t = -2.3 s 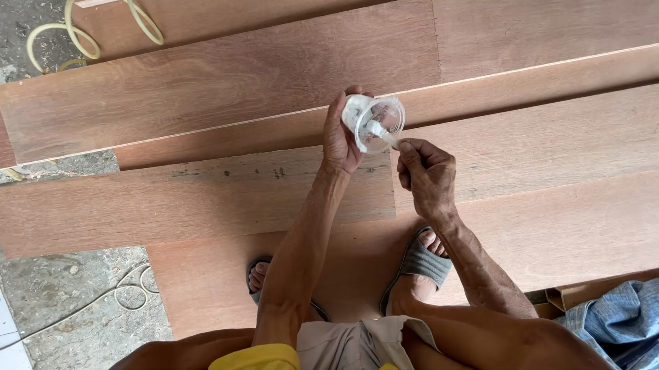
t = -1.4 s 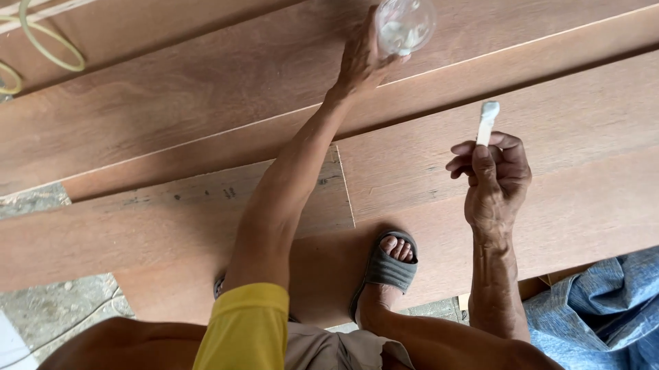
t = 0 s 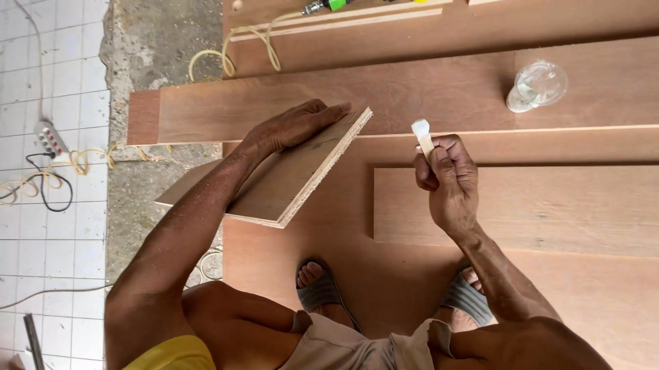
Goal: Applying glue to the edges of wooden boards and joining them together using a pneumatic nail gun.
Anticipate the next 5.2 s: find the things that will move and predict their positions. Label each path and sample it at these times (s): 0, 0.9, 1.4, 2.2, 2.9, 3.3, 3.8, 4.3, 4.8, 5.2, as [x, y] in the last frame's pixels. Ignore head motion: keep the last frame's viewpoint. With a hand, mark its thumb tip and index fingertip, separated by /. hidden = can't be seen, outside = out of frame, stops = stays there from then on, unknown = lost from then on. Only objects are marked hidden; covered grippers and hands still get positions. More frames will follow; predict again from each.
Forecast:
wooden glue stick: [424, 140] [456, 121] [589, 116] [531, 82] hidden hidden hidden hidden [559, 142] [462, 124]
short plywood board with dark marks: [263, 177] [265, 160] [275, 190] [252, 250] [267, 251] [269, 248] [260, 229] [255, 224] [278, 207] [268, 177]
left hand: [346, 98]/[316, 131] [292, 58]/[268, 96] [361, 162]/[336, 143] [414, 250]/[429, 240] [417, 250]/[420, 243] [409, 241]/[421, 230] [385, 209]/[405, 195] [384, 202]/[373, 193] [344, 124]/[332, 145] [341, 80]/[325, 112]
right hand: [437, 149]/[423, 148] [444, 142]/[447, 140] [576, 135]/[576, 139] unknown

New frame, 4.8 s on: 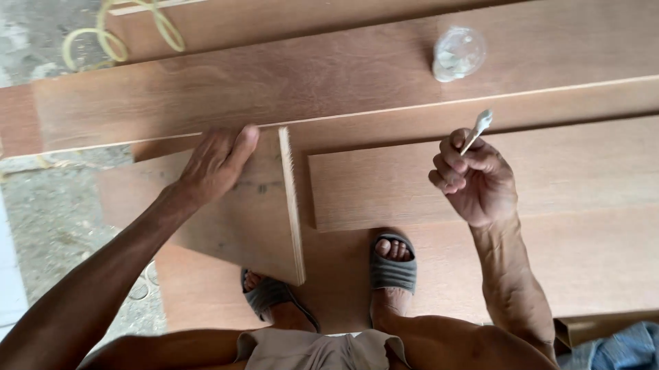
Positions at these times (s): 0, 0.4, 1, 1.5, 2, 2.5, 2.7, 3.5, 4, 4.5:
wooden glue stick: [476, 134] [372, 129] [320, 110] [310, 130] [278, 202] [256, 230] [264, 224] [315, 181] [367, 105] [482, 126]
short plywood board with dark marks: [211, 211] [161, 201] [164, 200] [169, 200] [175, 198] [176, 191] [176, 194] [184, 202] [187, 203] [177, 198]
left hand: [254, 124]/[246, 149] [230, 79]/[219, 118] [259, 89]/[243, 135] [265, 90]/[248, 135] [270, 80]/[254, 131] [278, 88]/[263, 135] [276, 86]/[262, 134] [270, 89]/[258, 138] [276, 119]/[264, 138] [240, 134]/[218, 113]
right hand: [465, 157]/[455, 142] [379, 153]/[354, 160] [342, 119]/[321, 104] [338, 135]/[320, 126] [306, 196]/[289, 184] [292, 230]/[275, 214] [293, 226]/[275, 212] [342, 168]/[329, 162] [383, 122]/[372, 113] [473, 145]/[460, 137]

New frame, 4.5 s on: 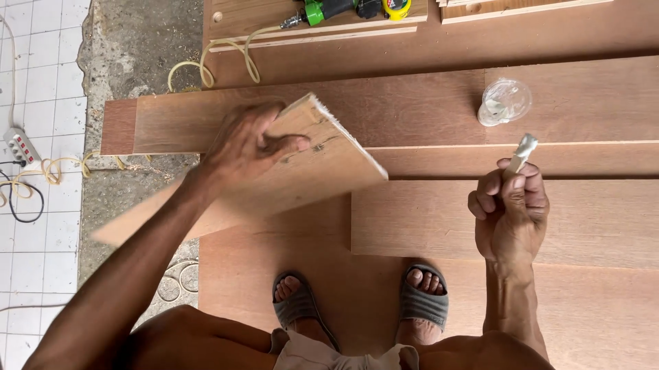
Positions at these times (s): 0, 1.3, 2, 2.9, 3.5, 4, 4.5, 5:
wooden glue stick: [521, 155] [361, 173] [340, 180] [375, 154] [384, 142] [398, 141] [522, 100] hidden
short plywood board with dark marks: [247, 192] [252, 209] [251, 212] [266, 207] [266, 207] [267, 199] [266, 185] [264, 195]
left hand: [307, 145]/[290, 128] [300, 194]/[288, 197] [312, 190]/[292, 195] [311, 187]/[293, 190] [309, 190]/[292, 189] [321, 181]/[298, 185] [344, 150]/[304, 147] [380, 168]/[357, 157]
right hand: [512, 176]/[500, 167] [379, 179]/[366, 173] [359, 191]/[346, 180] [393, 165]/[378, 164] [395, 155]/[395, 149] [414, 153]/[401, 153] [548, 108]/[548, 110] [496, 113]/[505, 90]

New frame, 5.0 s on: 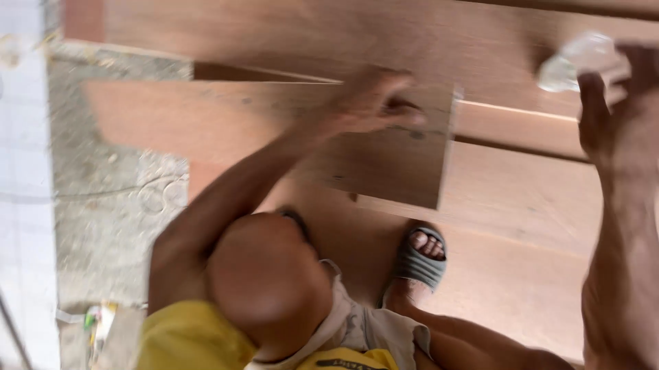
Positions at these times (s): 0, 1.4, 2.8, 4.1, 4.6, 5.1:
short plywood board with dark marks: [278, 134] [236, 132] [358, 182] [358, 182] [358, 182] [238, 142]
long pale plywood board: [535, 200] [535, 200] outside outside [591, 169] [546, 156]
left hand: [423, 123]/[397, 104] [359, 138]/[347, 130] [437, 128]/[470, 74] [482, 129]/[496, 51] [453, 138]/[476, 59] [285, 150]/[280, 117]
right hand: [581, 78]/[607, 50] [464, 232]/[476, 190] outside [656, 218]/outside [613, 226]/outside [476, 237]/[493, 231]

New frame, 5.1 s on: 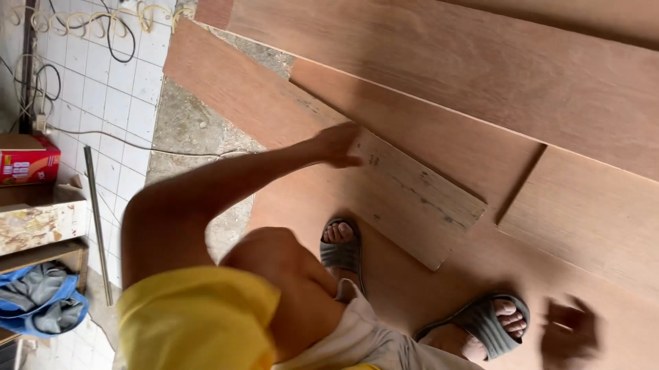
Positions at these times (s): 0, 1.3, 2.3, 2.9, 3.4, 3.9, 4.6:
short plywood board with dark marks: [319, 144] [319, 105] [329, 111] [325, 106] [331, 107] stops
left hand: [363, 160]/[364, 126] [257, 97]/[265, 100] [263, 109]/[263, 109] [266, 109]/[264, 109] stops
right hand: [554, 297]/[577, 297] [457, 199]/[455, 186] [472, 212]/[494, 189] [481, 213]/[504, 192] [480, 218]/[505, 194] [479, 217]/[516, 191] [483, 212]/[519, 190]

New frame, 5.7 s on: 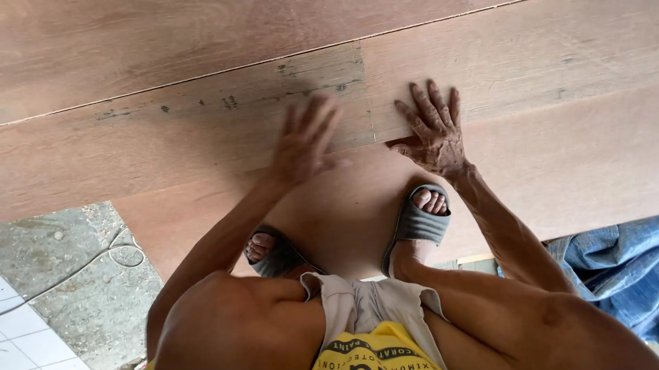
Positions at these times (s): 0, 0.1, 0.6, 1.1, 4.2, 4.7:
green and black pneumatic nail gun: hidden hidden hidden hidden outside [172, 71]
yellow coiled air hose: hidden hidden hidden hidden outside [21, 100]
left hand: [344, 161]/[333, 109] [373, 154]/[363, 100] [376, 144]/[375, 95] [374, 145]/[377, 110] [79, 131]/[97, 94] outside
right hand: [387, 151]/[396, 104] [390, 148]/[398, 105] [391, 141]/[395, 103] [390, 144]/[396, 108] outside [181, 105]/[181, 55]

